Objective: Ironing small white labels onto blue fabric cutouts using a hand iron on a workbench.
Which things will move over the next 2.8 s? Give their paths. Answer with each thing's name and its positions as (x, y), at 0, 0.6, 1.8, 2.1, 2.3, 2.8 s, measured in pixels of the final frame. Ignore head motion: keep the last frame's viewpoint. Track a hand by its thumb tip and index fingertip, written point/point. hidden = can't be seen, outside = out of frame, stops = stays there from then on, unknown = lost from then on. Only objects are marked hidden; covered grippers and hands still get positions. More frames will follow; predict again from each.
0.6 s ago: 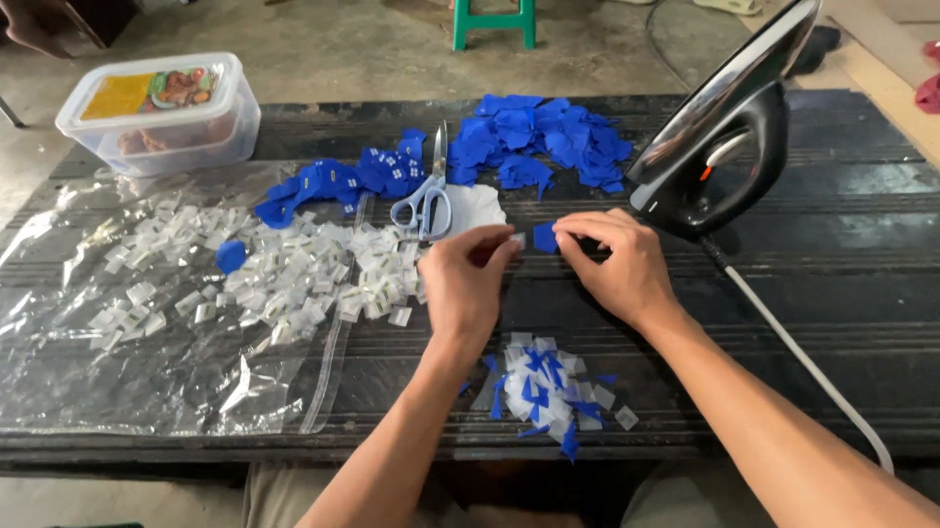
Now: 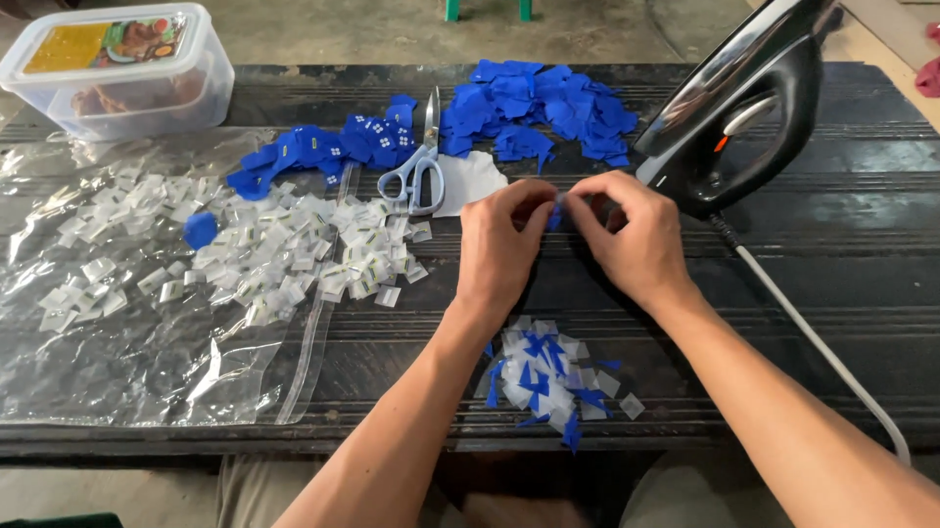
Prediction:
left hand: (550, 204)/(559, 189) (525, 229)/(535, 215) (520, 232)/(545, 213) (521, 233)/(548, 207) (524, 230)/(551, 208) (529, 224)/(550, 201)
right hand: (568, 198)/(570, 193) (568, 212)/(582, 205) (558, 182)/(556, 182) (551, 186)/(549, 188) (550, 185)/(552, 175) (542, 209)/(547, 191)

